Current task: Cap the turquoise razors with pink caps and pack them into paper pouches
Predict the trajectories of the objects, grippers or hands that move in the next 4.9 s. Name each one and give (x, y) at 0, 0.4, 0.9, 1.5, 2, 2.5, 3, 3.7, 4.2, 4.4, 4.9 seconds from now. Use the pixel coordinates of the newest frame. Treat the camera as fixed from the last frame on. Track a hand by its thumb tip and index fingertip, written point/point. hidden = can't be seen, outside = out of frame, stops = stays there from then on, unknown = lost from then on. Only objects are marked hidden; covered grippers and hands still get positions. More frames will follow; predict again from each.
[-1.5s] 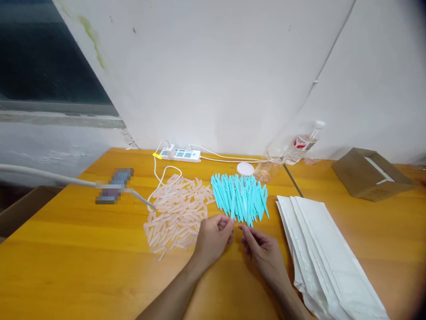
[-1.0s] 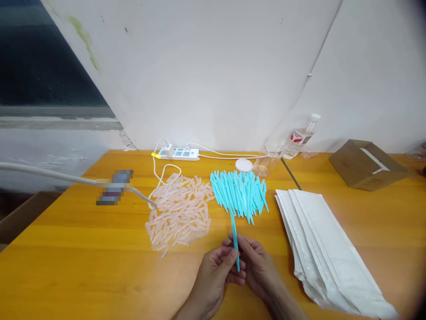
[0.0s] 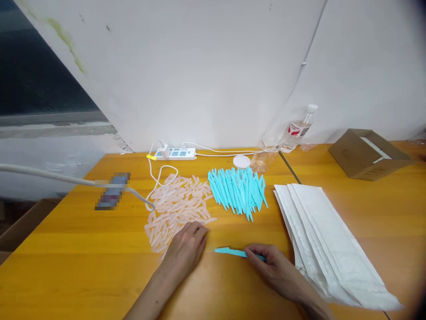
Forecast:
turquoise razor: (238, 253) (239, 253) (238, 251) (234, 262) (238, 268) stops
turquoise razor: hidden hidden hidden hidden hidden (252, 197) (254, 198) (242, 215) (232, 231) (232, 242) (241, 261)
translucent pink cap: hidden (201, 227) (207, 241) (215, 262) (218, 267) stops
translucent pink cap: hidden hidden hidden hidden hidden hidden (202, 224) (207, 212) (207, 231) (216, 242) (218, 253)
left hand: (202, 236)/(207, 236) (205, 235)/(208, 237) (204, 239)/(205, 240) (218, 261)/(217, 270) (213, 262)/(212, 272) (203, 233)/(204, 236) (202, 224)/(205, 226) (209, 218)/(211, 212) (205, 229)/(206, 230) (217, 242)/(217, 245) (227, 266)/(235, 256)
right hand: (245, 251)/(256, 266) (245, 252)/(255, 268) (244, 250)/(251, 268) (241, 260)/(244, 274) (244, 198)/(250, 200) (251, 197)/(252, 200) (256, 198)/(253, 201) (248, 217)/(247, 224) (237, 230)/(237, 239) (236, 240)/(235, 248) (250, 206)/(252, 204)

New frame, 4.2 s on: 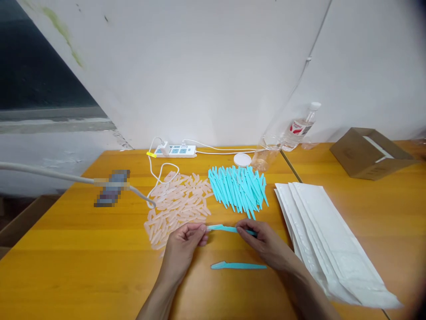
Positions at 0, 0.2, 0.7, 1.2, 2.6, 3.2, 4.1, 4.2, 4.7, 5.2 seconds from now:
turquoise razor: (233, 229) (233, 241) (243, 259) (245, 269) stops
turquoise razor: hidden hidden hidden (257, 198) (240, 249) (244, 263) stops
turquoise razor: hidden hidden hidden hidden hidden (251, 215) (240, 230) (240, 230) (237, 235) (238, 245)
translucent pink cap: (208, 228) (217, 240) (219, 252) (221, 264) stops
translucent pink cap: hidden hidden hidden hidden (223, 248) (224, 254) (226, 266) stops
translucent pink cap: hidden hidden hidden hidden hidden hidden (206, 212) (204, 223) (207, 229) (222, 245)
left hand: (206, 226)/(206, 228) (217, 239)/(218, 243) (228, 264)/(235, 254) (201, 229)/(203, 232) (220, 248)/(222, 252) (225, 267)/(231, 251) (204, 218)/(205, 210) (203, 219)/(202, 216) (204, 227)/(202, 227) (219, 248)/(222, 248)
right hand: (238, 227)/(238, 237) (237, 238)/(236, 246) (251, 204)/(253, 202) (256, 197)/(252, 200) (242, 244)/(245, 255) (254, 206)/(255, 207) (249, 231)/(249, 242) (249, 231)/(249, 243) (247, 235)/(248, 247) (245, 243)/(245, 251)

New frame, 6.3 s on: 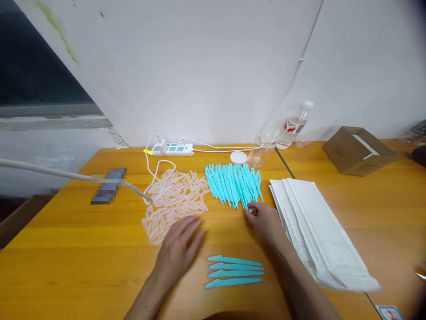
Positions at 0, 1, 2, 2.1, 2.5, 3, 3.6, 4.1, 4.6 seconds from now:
turquoise razor: (234, 282) (234, 282) (234, 282) (234, 282) (234, 282) (234, 282) (234, 282) (234, 282) (215, 283)
turquoise razor: (236, 273) (236, 273) (236, 273) (236, 273) (236, 273) (236, 273) (236, 273) (236, 273) (222, 267)
turquoise razor: (236, 267) (236, 267) (236, 267) (236, 267) (236, 267) (236, 267) (236, 267) (236, 267) (227, 260)
turquoise razor: (246, 208) (236, 223) (234, 251) stops
turquoise razor: hidden hidden (241, 198) (241, 198) (242, 195) (242, 211) (239, 218) (238, 216) (257, 205)
translucent pink cap: hidden (204, 216) (216, 249) stops
left hand: (200, 235)/(204, 222) (199, 215)/(198, 214) (207, 241)/(212, 238) (205, 230)/(209, 227) (195, 215)/(199, 213) (203, 209)/(203, 211) (201, 210)/(204, 215) (215, 243)/(223, 240) (276, 314)/(267, 302)
right hand: (246, 209)/(245, 213) (247, 226)/(245, 233) (248, 228)/(247, 229) (246, 212)/(248, 212) (245, 200)/(244, 201) (247, 214)/(238, 220) (244, 219)/(239, 229) (244, 221)/(238, 227) (263, 217)/(252, 218)

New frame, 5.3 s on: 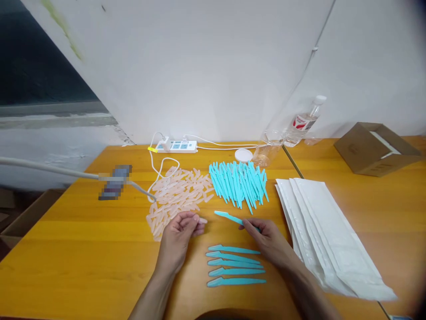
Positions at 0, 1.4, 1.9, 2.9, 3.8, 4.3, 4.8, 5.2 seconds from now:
turquoise razor: (237, 220) (235, 235) (238, 243) (237, 253) stops
turquoise razor: hidden hidden hidden (252, 193) (241, 211) (236, 225) (235, 226) (234, 228)
translucent pink cap: (202, 220) (218, 235) (218, 239) (218, 249) stops
left hand: (197, 216)/(196, 216) (216, 235)/(215, 238) (231, 274)/(239, 250) (192, 224)/(197, 212) (180, 219)/(184, 215) (198, 217)/(200, 220) (203, 222)/(203, 220) (204, 225)/(203, 223)
right hand: (244, 221)/(239, 232) (238, 234)/(238, 239) (247, 226)/(245, 225) (250, 196)/(254, 192) (250, 211)/(250, 219) (242, 224)/(245, 232) (242, 225)/(245, 234) (242, 228)/(244, 236)

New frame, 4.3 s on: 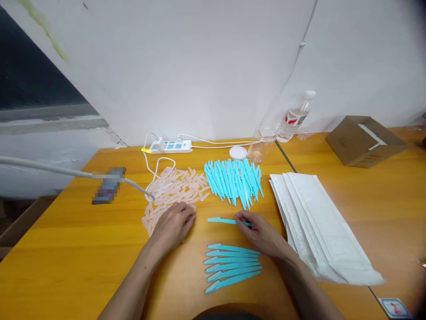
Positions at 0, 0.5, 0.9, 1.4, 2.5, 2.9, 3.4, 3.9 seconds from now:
turquoise razor: (232, 221) (230, 223) (229, 225) (231, 238) (231, 240) stops
turquoise razor: hidden hidden hidden hidden hidden (246, 198) (241, 194) (230, 221)
translucent pink cap: hidden (202, 221) (202, 223) (213, 238) stops
left hand: (194, 216)/(196, 219) (199, 220)/(199, 219) (199, 224)/(199, 222) (210, 239)/(215, 237) (204, 264)/(208, 251) (190, 227)/(192, 221) (184, 221)/(187, 217) (190, 228)/(193, 232)
right hand: (237, 220)/(240, 228) (237, 222)/(240, 230) (237, 224)/(239, 232) (239, 239)/(236, 239) (238, 252)/(231, 250) (244, 202)/(247, 196) (245, 201)/(244, 204) (239, 222)/(240, 231)

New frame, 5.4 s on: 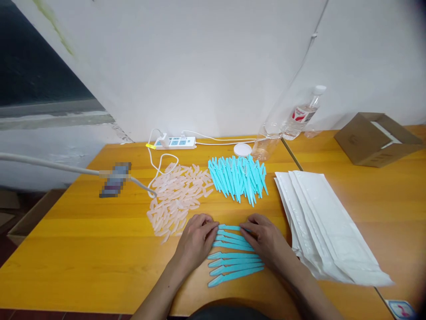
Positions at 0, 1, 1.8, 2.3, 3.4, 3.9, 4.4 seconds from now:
turquoise razor: hidden (250, 185) (234, 212) (234, 213) (234, 225) (237, 227) hidden
translucent pink cap: hidden hidden (202, 207) (206, 211) (218, 224) (220, 225) hidden
white paper pouch: (333, 221) (333, 221) (333, 221) (333, 221) (333, 221) (337, 220) (342, 199)
left hand: (217, 228)/(222, 226) (209, 231)/(215, 222) (197, 207)/(196, 205) (200, 217)/(205, 208) (214, 223)/(220, 222) (215, 224)/(221, 219) (279, 241)/(275, 225)
right hand: (243, 229)/(239, 231) (250, 192)/(253, 192) (249, 215)/(247, 222) (248, 214)/(247, 223) (244, 225)/(242, 229) (337, 217)/(350, 212) (366, 226)/(371, 216)

